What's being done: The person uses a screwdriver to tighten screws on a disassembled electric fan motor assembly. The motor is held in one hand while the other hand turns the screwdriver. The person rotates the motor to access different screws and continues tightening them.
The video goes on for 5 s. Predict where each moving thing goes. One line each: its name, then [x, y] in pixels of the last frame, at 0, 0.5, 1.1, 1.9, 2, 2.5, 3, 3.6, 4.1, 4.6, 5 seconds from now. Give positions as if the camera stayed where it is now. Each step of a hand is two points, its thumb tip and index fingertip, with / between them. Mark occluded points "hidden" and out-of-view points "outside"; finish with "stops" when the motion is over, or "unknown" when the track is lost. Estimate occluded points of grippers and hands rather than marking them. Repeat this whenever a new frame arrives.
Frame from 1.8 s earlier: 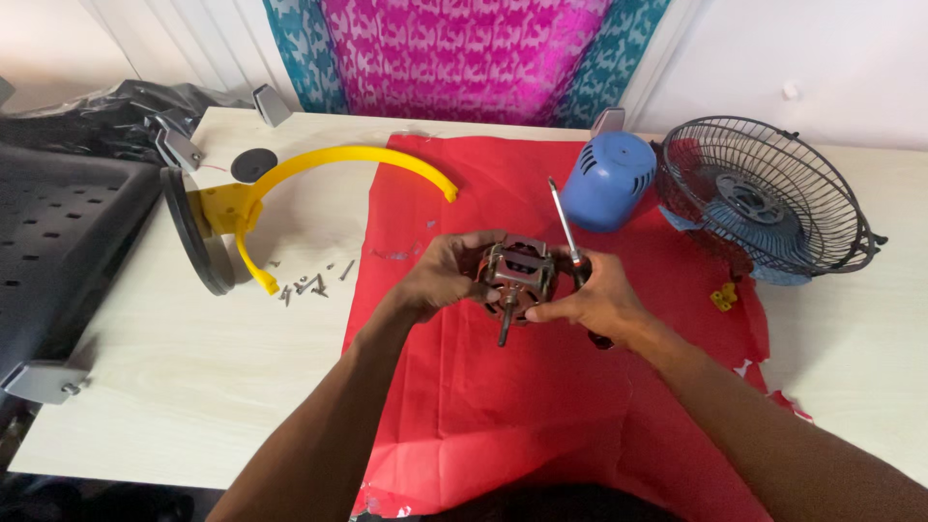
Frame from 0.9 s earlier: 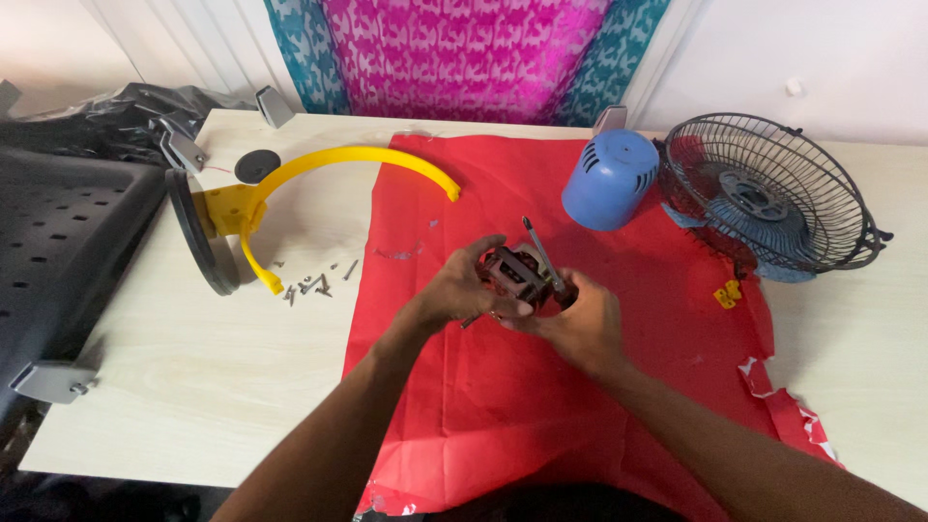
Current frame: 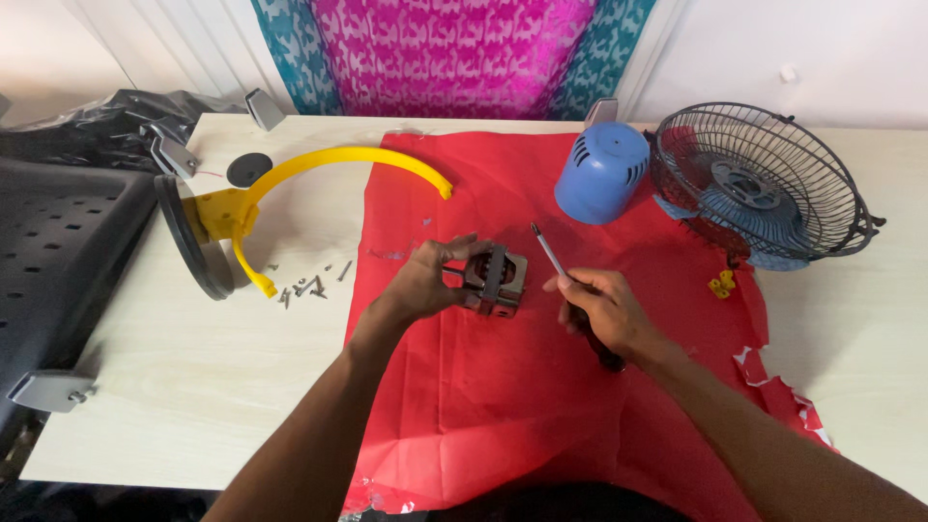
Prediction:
metal fan motor: [494, 278] [493, 278] [494, 274] [497, 277] [497, 278] [495, 275] [497, 277] [510, 266] [517, 249] [527, 259] [544, 271]
screwdriver with dark red handle: [577, 302] [577, 330] [579, 326] [587, 325] [594, 323] [598, 320] [611, 315] [622, 319] [592, 328] [582, 340] [587, 352]
left hand: [475, 308]/[491, 243] [474, 302]/[461, 278] [471, 293]/[473, 282] [476, 294]/[465, 270] [477, 293]/[468, 269] [473, 291]/[463, 268] [513, 326]/[476, 244] [522, 290]/[469, 248] [507, 267]/[507, 244] [517, 277]/[511, 256] [537, 287]/[511, 267]
right hand: [566, 278]/[551, 293] [538, 299]/[530, 325] [531, 309]/[522, 320] [527, 313]/[524, 317] [526, 311]/[521, 305] [526, 309]/[531, 315] [530, 306]/[542, 313] [564, 255]/[557, 278] [558, 230]/[544, 270] [559, 256]/[554, 284] [556, 280]/[555, 294]

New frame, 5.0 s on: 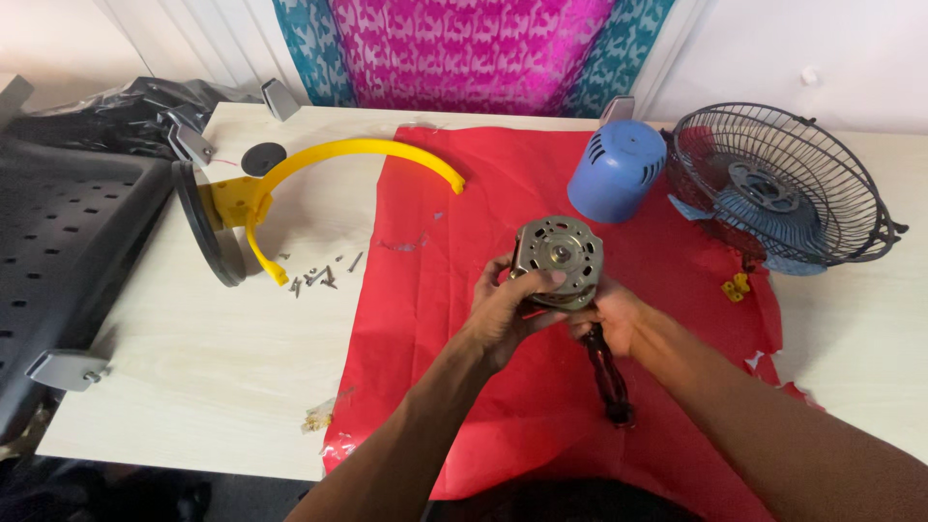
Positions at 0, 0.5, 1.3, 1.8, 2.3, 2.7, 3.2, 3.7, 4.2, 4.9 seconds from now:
metal fan motor: [557, 262] [524, 246] [499, 257] stops
screwdriver with dark red handle: [597, 345] [606, 321] [595, 269] [587, 297] [594, 315] [592, 314] [595, 320] [591, 317] [601, 306] [589, 318]
left hand: [552, 277]/[524, 257] [513, 246]/[533, 242] [527, 293]/[479, 237] [539, 301]/[489, 249] [491, 295]/[476, 283] [484, 282]/[482, 276] [482, 276]/[474, 256] [484, 274]/[476, 254] [478, 272]/[471, 255] [482, 280]/[458, 291]
right hand: [567, 272]/[566, 286] [572, 252]/[564, 267] [575, 225]/[558, 235] [562, 256]/[546, 259] [557, 301]/[553, 316] [548, 295]/[543, 312] [545, 292]/[540, 316] [532, 300]/[540, 317] [534, 292]/[537, 300] [534, 299]/[544, 321]

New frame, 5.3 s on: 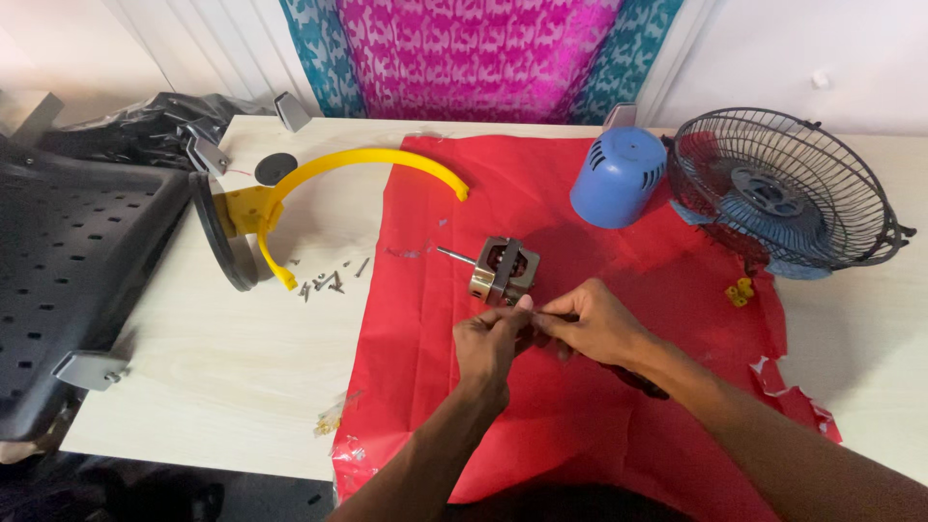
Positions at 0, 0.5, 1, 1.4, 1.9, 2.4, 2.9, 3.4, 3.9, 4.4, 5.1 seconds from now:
metal fan motor: [505, 271] [505, 271] [505, 269] [508, 259] stops
screwdriver with dark red handle: [592, 348] [583, 342] [614, 320] [614, 321] [609, 311] [609, 311] [611, 295] [602, 309] [597, 326] [614, 297] [587, 335]
left hand: [525, 299]/[533, 318] [511, 286]/[519, 299] [499, 311]/[454, 241] [517, 288]/[483, 229] [490, 270]/[476, 235] [494, 266]/[490, 239] [493, 263]/[487, 241] [492, 264]/[484, 238] [494, 266]/[487, 246] [494, 262]/[482, 240] [487, 263]/[486, 253]
right hand: [535, 318]/[531, 332] [557, 324]/[558, 347] [587, 303]/[582, 329] [585, 306]/[580, 330] [578, 293]/[578, 320] [571, 292]/[582, 329] [568, 291]/[599, 304] [561, 304]/[590, 317] [544, 292]/[538, 304] [548, 284]/[550, 289] [537, 287]/[532, 301]

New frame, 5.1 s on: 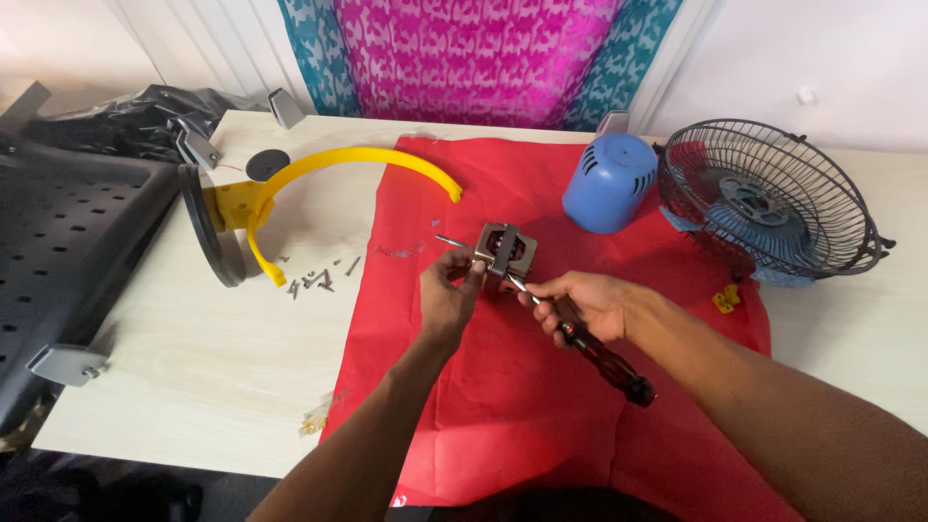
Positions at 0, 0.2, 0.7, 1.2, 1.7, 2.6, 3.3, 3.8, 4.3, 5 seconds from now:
screwdriver with dark red handle: [579, 336] [585, 333] [584, 326] [585, 325] [588, 320] [581, 325] [591, 317] [608, 305] [596, 324] [610, 303]
right hand: [530, 288]/[525, 302] [528, 285]/[519, 300] [524, 290]/[516, 297] [522, 291]/[517, 300] [529, 286]/[527, 300] [523, 290]/[530, 297] [526, 281]/[528, 300] [528, 281]/[538, 286] [529, 285]/[521, 305] [531, 285]/[528, 289]

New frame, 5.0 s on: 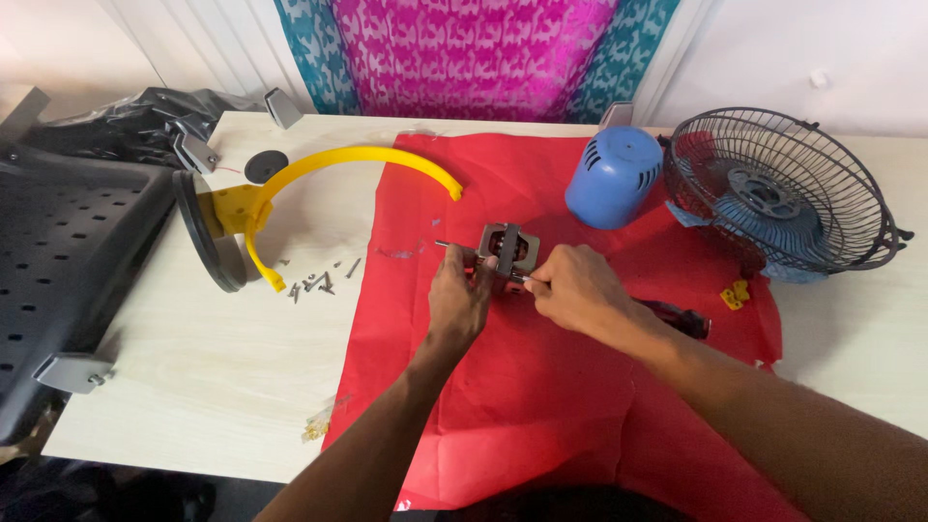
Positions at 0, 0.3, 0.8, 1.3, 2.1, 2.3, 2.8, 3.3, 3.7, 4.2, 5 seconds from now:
screwdriver with dark red handle: [612, 302] [614, 312] [589, 334] [612, 306] [594, 331] [595, 330] [611, 303] [593, 326] [589, 327] [594, 329] [601, 324]
left hand: [491, 257]/[475, 259] [489, 260]/[471, 266] [487, 267]/[477, 263] [489, 253]/[476, 266] [484, 274]/[478, 268] [487, 270]/[477, 267] [490, 258]/[478, 270] [480, 262]/[477, 261] [487, 264]/[476, 271] [490, 256]/[479, 272] [484, 272]/[481, 266]

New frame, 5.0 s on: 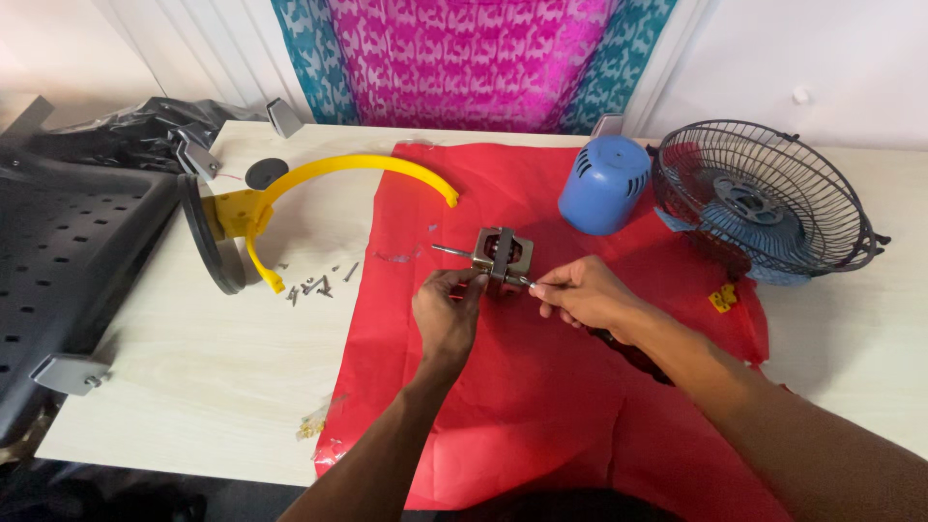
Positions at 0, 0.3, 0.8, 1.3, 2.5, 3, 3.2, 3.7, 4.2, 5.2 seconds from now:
screwdriver with dark red handle: [596, 328] [592, 322] [589, 322] [607, 306] [607, 311] [587, 332] [590, 332] [596, 329] [569, 343] [565, 345]
right hand: [536, 290]/[534, 298] [525, 289]/[521, 297] [527, 290]/[523, 300] [524, 287]/[525, 282] [528, 289]/[527, 291] [524, 284]/[517, 297] [523, 284]/[518, 298] [522, 276]/[533, 298] [511, 276]/[518, 295] [513, 276]/[526, 291]

